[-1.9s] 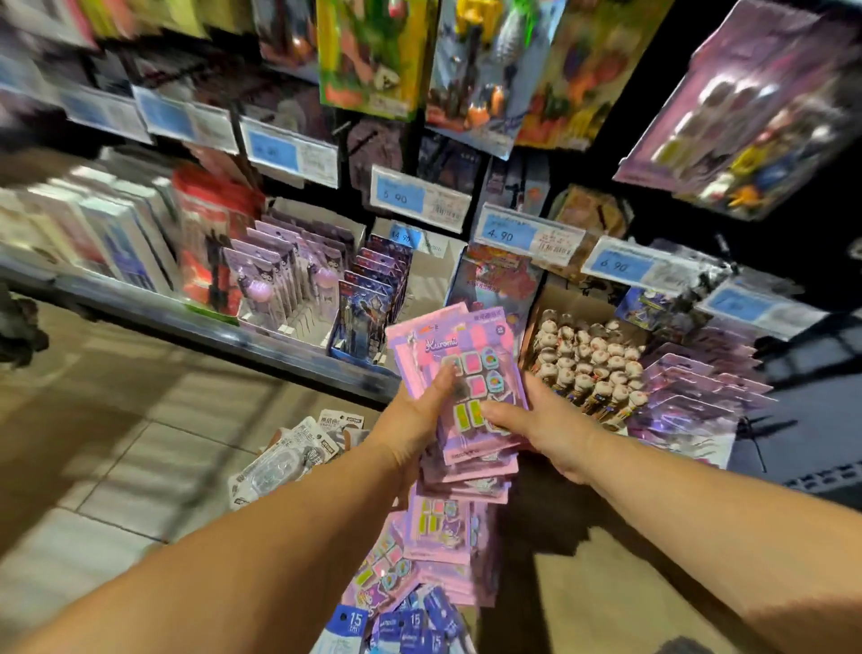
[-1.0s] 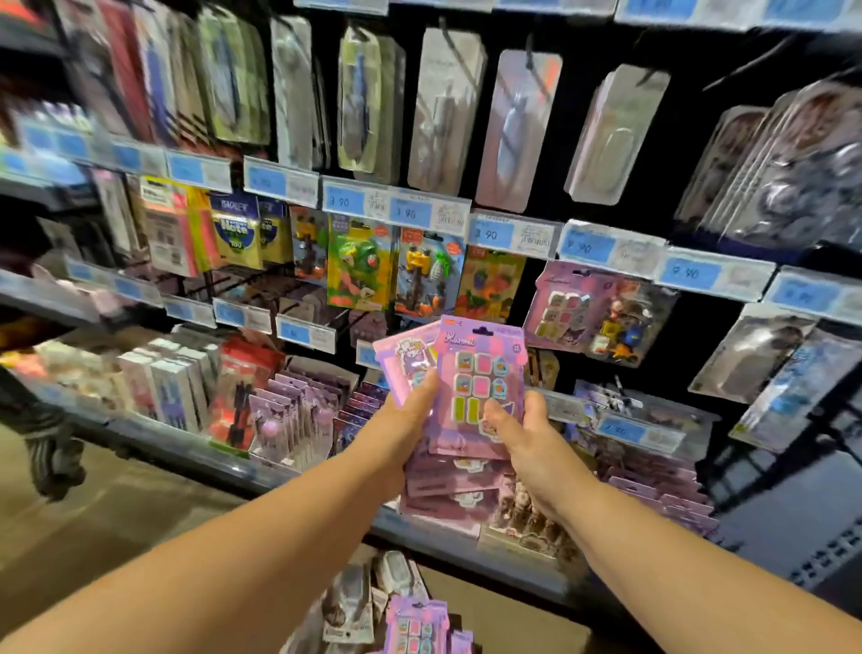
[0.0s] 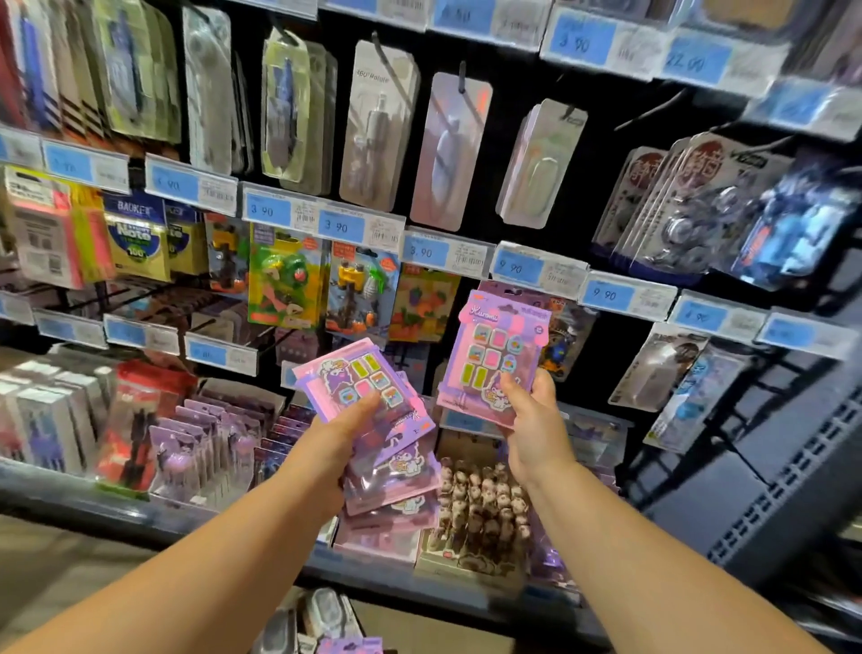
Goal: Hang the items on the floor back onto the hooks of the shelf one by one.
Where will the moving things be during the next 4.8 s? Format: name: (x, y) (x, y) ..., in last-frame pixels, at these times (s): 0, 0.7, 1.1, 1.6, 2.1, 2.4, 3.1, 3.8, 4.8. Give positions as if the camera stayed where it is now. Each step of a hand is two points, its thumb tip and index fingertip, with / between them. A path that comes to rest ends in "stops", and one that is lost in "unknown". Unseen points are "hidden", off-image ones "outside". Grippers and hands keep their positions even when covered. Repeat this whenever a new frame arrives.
pink Kuromi eraser pack: (493, 359) (508, 336) (508, 322) (502, 323) (502, 323) (502, 323) (502, 323) (502, 323) hidden
pink Kuromi eraser pack: (358, 390) (379, 374) (389, 371) (386, 384) (446, 399) (467, 423) (463, 456) (510, 358) (507, 330)
pink Kuromi eraser pack: (391, 461) (425, 423) (423, 429) (393, 460) (387, 466) (373, 443) (443, 480) (412, 440) (395, 422)
pink Kuromi eraser pack: (391, 512) (404, 488) (417, 491) (401, 516) (392, 523) (366, 515) (406, 557) (407, 508) (408, 490)
left hand: (385, 395)/(393, 395) (397, 377)/(409, 390) (409, 376)/(419, 389) (406, 382)/(419, 398) (418, 431)/(406, 423) (394, 411)/(383, 419) (425, 441)/(418, 457) (409, 417)/(408, 414) (407, 397)/(394, 395)
right hand: (500, 373)/(504, 355) (519, 346)/(523, 341) (522, 353)/(540, 368) (415, 417)/(439, 396) (491, 380)/(477, 379) (498, 377)/(483, 381) (480, 399)/(488, 393) (507, 376)/(513, 364) (506, 350)/(528, 368)

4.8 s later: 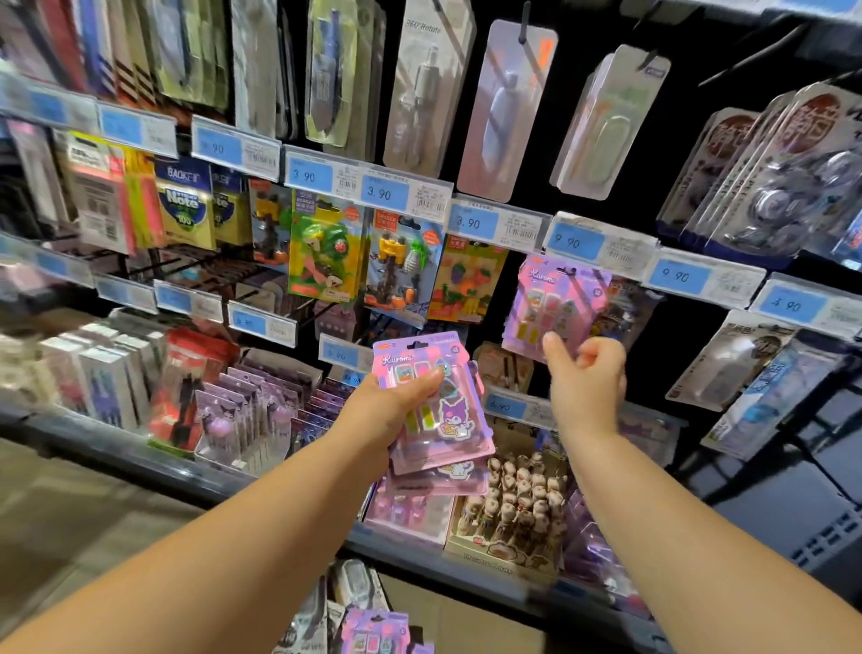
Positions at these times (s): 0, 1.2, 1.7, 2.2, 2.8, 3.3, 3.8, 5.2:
pink Kuromi eraser pack: (555, 310) (556, 283) (556, 283) hidden hidden hidden hidden hidden
pink Kuromi eraser pack: (432, 402) (518, 358) (573, 332) (557, 315) (578, 288) (578, 288) hidden hidden
pink Kuromi eraser pack: (439, 475) (457, 420) (438, 405) (442, 396) (452, 385) (538, 337) (555, 322) hidden
pink Kuromi eraser pack: (374, 635) (374, 635) (374, 635) (374, 635) (374, 635) hidden hidden outside
left hand: (441, 378)/(428, 375) (460, 397)/(457, 393) (442, 386)/(443, 379) (444, 374)/(446, 371) (452, 369)/(458, 365) (514, 356)/(498, 337) (531, 332)/(508, 311) outside
right hand: (551, 332)/(575, 354) (532, 355)/(525, 348) (576, 331)/(576, 322) (568, 320)/(577, 341) (458, 401)/(456, 380) (536, 356)/(541, 340) (557, 337)/(568, 325) outside

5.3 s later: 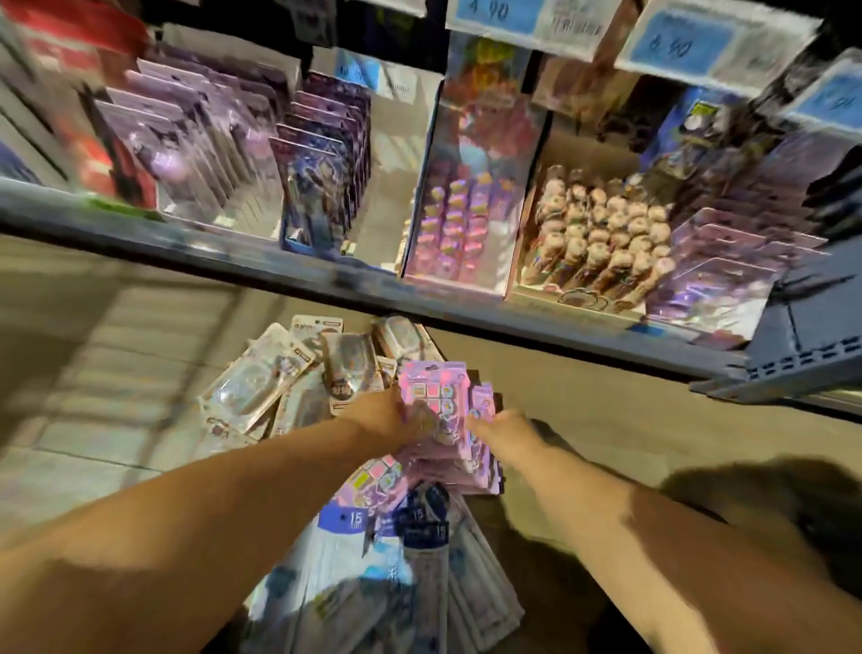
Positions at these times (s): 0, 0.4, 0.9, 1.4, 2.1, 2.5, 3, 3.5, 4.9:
pink Kuromi eraser pack: (435, 407) (435, 404) (446, 399) (497, 375) outside hidden outside hidden outside
pink Kuromi eraser pack: hidden hidden hidden (513, 420) (719, 137) hidden hidden hidden hidden
pink Kuromi eraser pack: hidden hidden hidden (511, 464) (529, 275) (588, 179) (633, 164) (597, 84) (566, 41)
left hand: (422, 415)/(402, 424) (419, 424)/(408, 423) (438, 427)/(420, 409) (480, 382)/(459, 401) (569, 16)/(509, 102) outside (765, 39)/outside outside outside
right hand: (462, 421)/(484, 439) (444, 428)/(488, 420) (437, 430)/(468, 417) (489, 406)/(504, 377) (605, 50)/(641, 50) outside outside outside outside

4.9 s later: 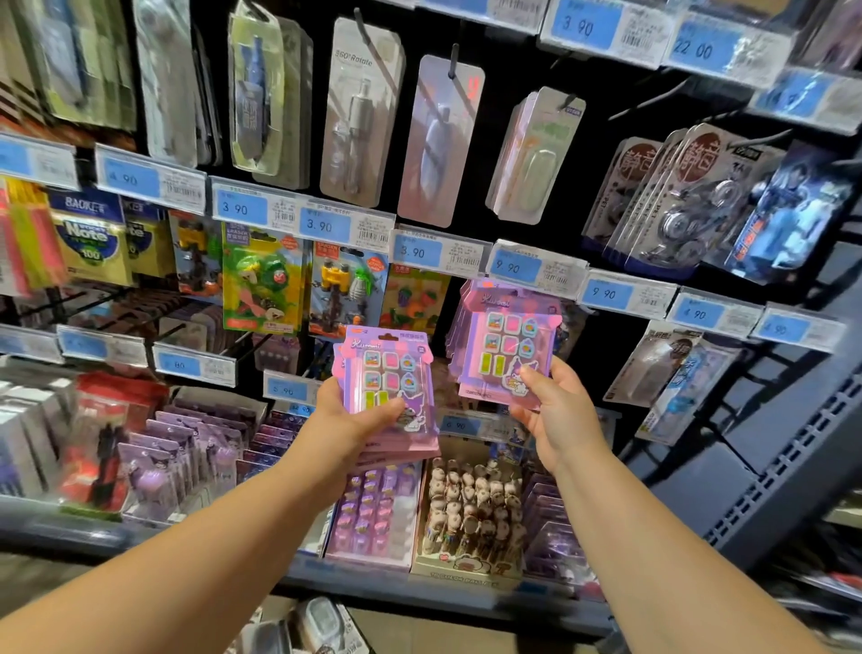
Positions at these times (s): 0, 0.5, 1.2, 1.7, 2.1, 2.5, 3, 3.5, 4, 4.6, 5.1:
pink Kuromi eraser pack: (387, 390) (389, 391) (389, 412) (468, 367) (500, 352) (493, 338) (501, 334) (501, 334) (501, 334) hidden hidden
pink Kuromi eraser pack: (388, 449) (390, 454) (384, 473) (374, 416) (383, 417) (387, 416) (400, 405) (460, 375) (503, 353) (501, 339) (503, 323)
left hand: (402, 402)/(376, 379) (404, 404)/(376, 379) (383, 383)/(374, 396) (369, 402)/(363, 399) (378, 405)/(368, 397) (384, 404)/(377, 392) (397, 399)/(394, 378) (441, 393)/(433, 383) (482, 356)/(465, 335) (479, 343)/(457, 321) (464, 361)/(450, 346)
right hand: (522, 367)/(521, 350) (507, 363)/(532, 381) (416, 428)/(417, 422) (492, 387)/(492, 371) (520, 366)/(520, 353) (507, 357)/(519, 378) (419, 411)/(415, 417) (473, 396)/(472, 381) (523, 372)/(522, 361) (514, 362)/(527, 371) (509, 363)/(525, 378)

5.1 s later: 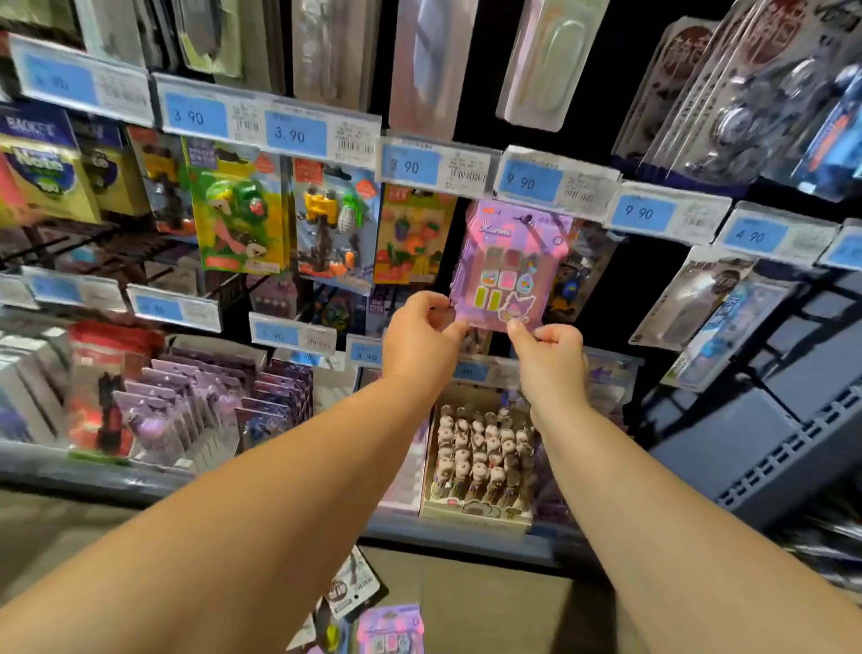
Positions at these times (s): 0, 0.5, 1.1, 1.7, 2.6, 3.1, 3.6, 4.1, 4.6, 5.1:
pink Kuromi eraser pack: (509, 267) (501, 295) (501, 295) (501, 295) (501, 295) (501, 295) (501, 295) (501, 295) hidden hidden
pink Kuromi eraser pack: (391, 632) (391, 632) (391, 632) outside outside (369, 638) (325, 539) (313, 387) (460, 303) (499, 288)
pink Kuromi eraser pack: hidden outside outside outside outside (291, 642) (291, 537) (278, 377) (351, 322) (388, 314)
left hand: (465, 312)/(449, 296) (310, 623)/(304, 605) outside outside outside outside/(292, 643) (322, 546)/(318, 535) (320, 387)/(318, 383) (370, 341)/(368, 317) (400, 334)/(395, 310)
right hand: (516, 314)/(535, 331) (345, 566)/(369, 579) outside outside outside/(410, 648) (381, 641)/(402, 636) (359, 514)/(369, 501) (365, 401)/(372, 381) (491, 339)/(494, 318) (520, 319)/(529, 304)

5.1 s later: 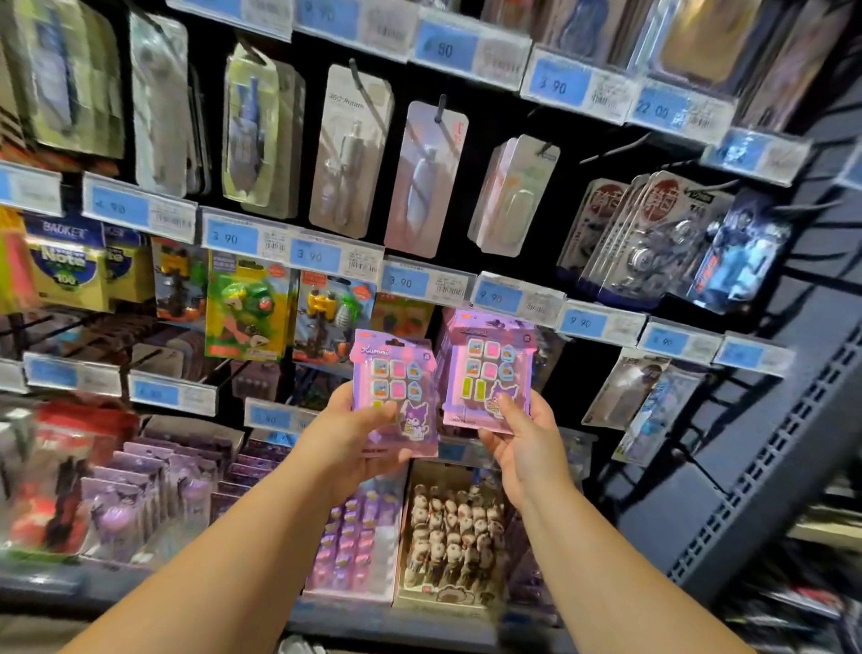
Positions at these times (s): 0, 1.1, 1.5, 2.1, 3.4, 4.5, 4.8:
pink Kuromi eraser pack: (489, 376) (505, 348) (505, 348) hidden hidden hidden hidden
pink Kuromi eraser pack: (395, 392) (443, 397) (487, 382) (490, 377) (482, 362) hidden hidden
left hand: (399, 408)/(393, 386) (424, 407)/(421, 403) (455, 394)/(444, 373) (464, 392)/(453, 344) (452, 399)/(449, 340) outside outside
right hand: (498, 394)/(505, 380) (460, 425)/(457, 415) (501, 405)/(502, 393) (505, 395)/(518, 389) (491, 389)/(515, 398) outside outside

